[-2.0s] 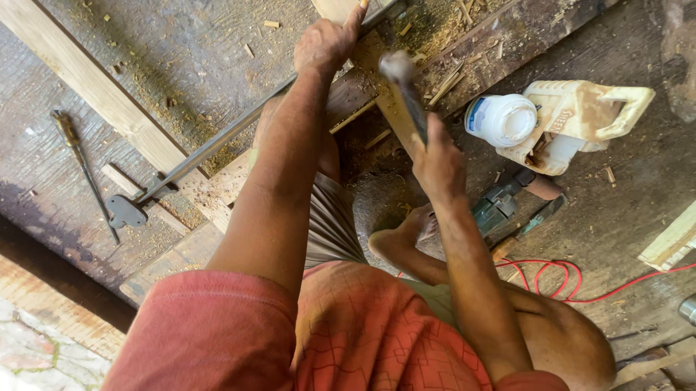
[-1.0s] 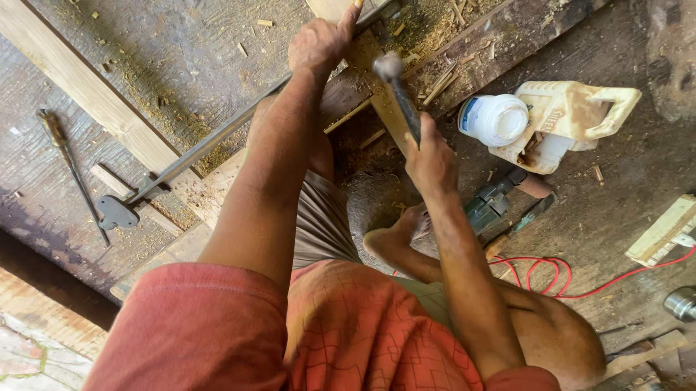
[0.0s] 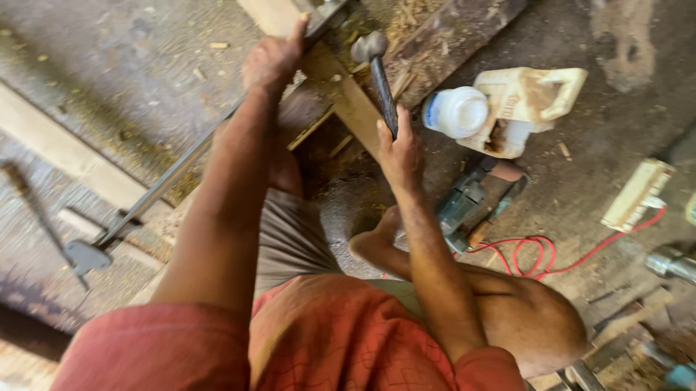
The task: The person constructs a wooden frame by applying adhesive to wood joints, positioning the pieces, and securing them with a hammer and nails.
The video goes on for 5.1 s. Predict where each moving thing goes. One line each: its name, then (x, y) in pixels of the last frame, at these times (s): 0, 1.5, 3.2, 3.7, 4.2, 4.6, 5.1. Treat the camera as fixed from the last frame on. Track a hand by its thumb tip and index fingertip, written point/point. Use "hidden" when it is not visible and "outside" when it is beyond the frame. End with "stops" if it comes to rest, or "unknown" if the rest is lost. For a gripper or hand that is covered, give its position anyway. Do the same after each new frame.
ball-peen hammer: (381, 85) (414, 64) stops
small wooden peg: hidden (439, 70) (478, 128) (386, 94) (330, 78) (330, 76) (325, 72)
left hand: (292, 40)/(300, 10) (294, 39)/(284, 39) unknown
right hand: (382, 121)/(398, 100) (439, 84)/(444, 68) (477, 132)/(477, 126) (402, 98)/(402, 89) (336, 80)/(338, 82) (334, 76)/(337, 79) (328, 56)/(330, 68)

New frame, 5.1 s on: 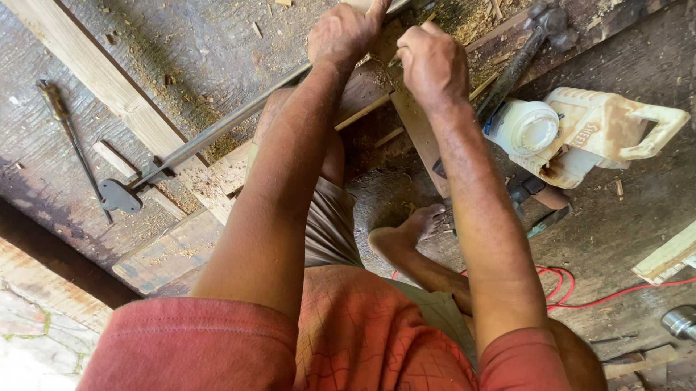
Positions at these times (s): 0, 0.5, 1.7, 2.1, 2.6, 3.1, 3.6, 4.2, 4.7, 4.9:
ball-peen hammer: (511, 74) (511, 74) (446, 136) (498, 160) (476, 150) (472, 135) (455, 129) (417, 102) (533, 79) (524, 57)
left hand: outside/(348, 24) outside/(346, 21) outside/(344, 20) outside/(353, 15) outside/(348, 21) (383, 3)/(345, 31) outside/(349, 20) (385, 0)/(350, 23) (351, 15)/(351, 10) outside/(348, 28)
right hand: (405, 43)/(404, 58) (401, 55)/(402, 63) (425, 165)/(433, 158) (440, 172)/(437, 170) (433, 171)/(434, 165) (433, 170)/(430, 162) (428, 163)/(429, 155) (418, 146)/(426, 147) (496, 95)/(550, 78) (477, 77)/(510, 70)

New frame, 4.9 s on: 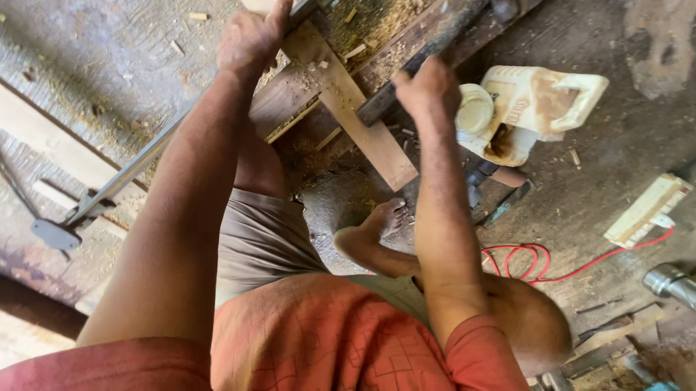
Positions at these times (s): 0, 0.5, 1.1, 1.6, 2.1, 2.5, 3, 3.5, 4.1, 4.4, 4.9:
ball-peen hammer: (440, 46) (427, 66) stops
small wooden peg: hidden hidden hidden hidden (436, 73) (469, 87) (481, 121) (472, 122) (487, 134) (481, 134) (479, 122)
left hand: outside/(264, 37) (275, 20)/(276, 29) (211, 158)/(161, 164) (247, 224)/(184, 247) stops
right hand: (400, 70)/(431, 59) (398, 35)/(398, 2) (404, 36)/(404, 29) (426, 89)/(433, 87) (443, 86)/(442, 79) (486, 94)/(481, 83) (493, 119)/(498, 118) (483, 124)/(483, 124) (492, 138)/(493, 134) (492, 133)/(486, 135) (491, 117)/(488, 119)

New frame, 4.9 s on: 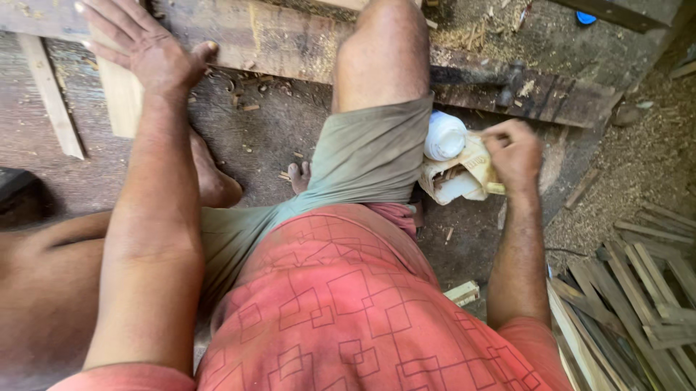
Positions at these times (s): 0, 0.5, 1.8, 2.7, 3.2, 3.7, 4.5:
ball-peen hammer: (468, 76) (468, 76) (471, 88) outside outside outside outside
small wooden peg: (478, 134) outside outside outside outside outside outside
left hand: (215, 47)/outside outside outside outside outside outside outside
right hand: (490, 134)/(489, 134) outside (459, 65)/(482, 61) outside outside outside outside

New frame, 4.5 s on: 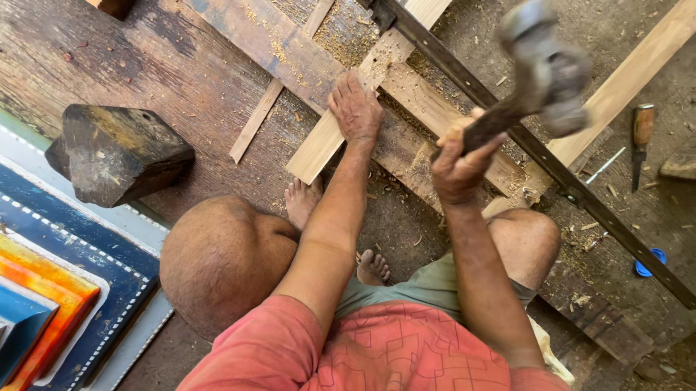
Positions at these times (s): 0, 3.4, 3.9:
ball-peen hammer: (511, 109) (465, 140) (465, 140)
right hand: (455, 130)/(491, 112) (507, 263)/(513, 265) (509, 260)/(514, 260)

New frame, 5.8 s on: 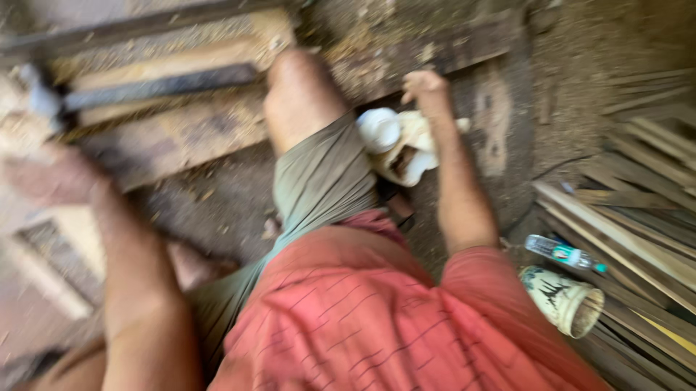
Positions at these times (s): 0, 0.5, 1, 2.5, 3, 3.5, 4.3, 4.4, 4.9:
small wooden peg: hidden (429, 82) (427, 88) (390, 137) (394, 137) (393, 129) (393, 127) (393, 135) (309, 16)
right hand: (407, 86)/(406, 79) (424, 99)/(428, 74) (431, 83)/(433, 85) (400, 135)/(403, 133) (403, 140)/(401, 135) (399, 131)/(398, 129) (402, 132)/(396, 131) (401, 136)/(395, 133) (339, 29)/(329, 12)

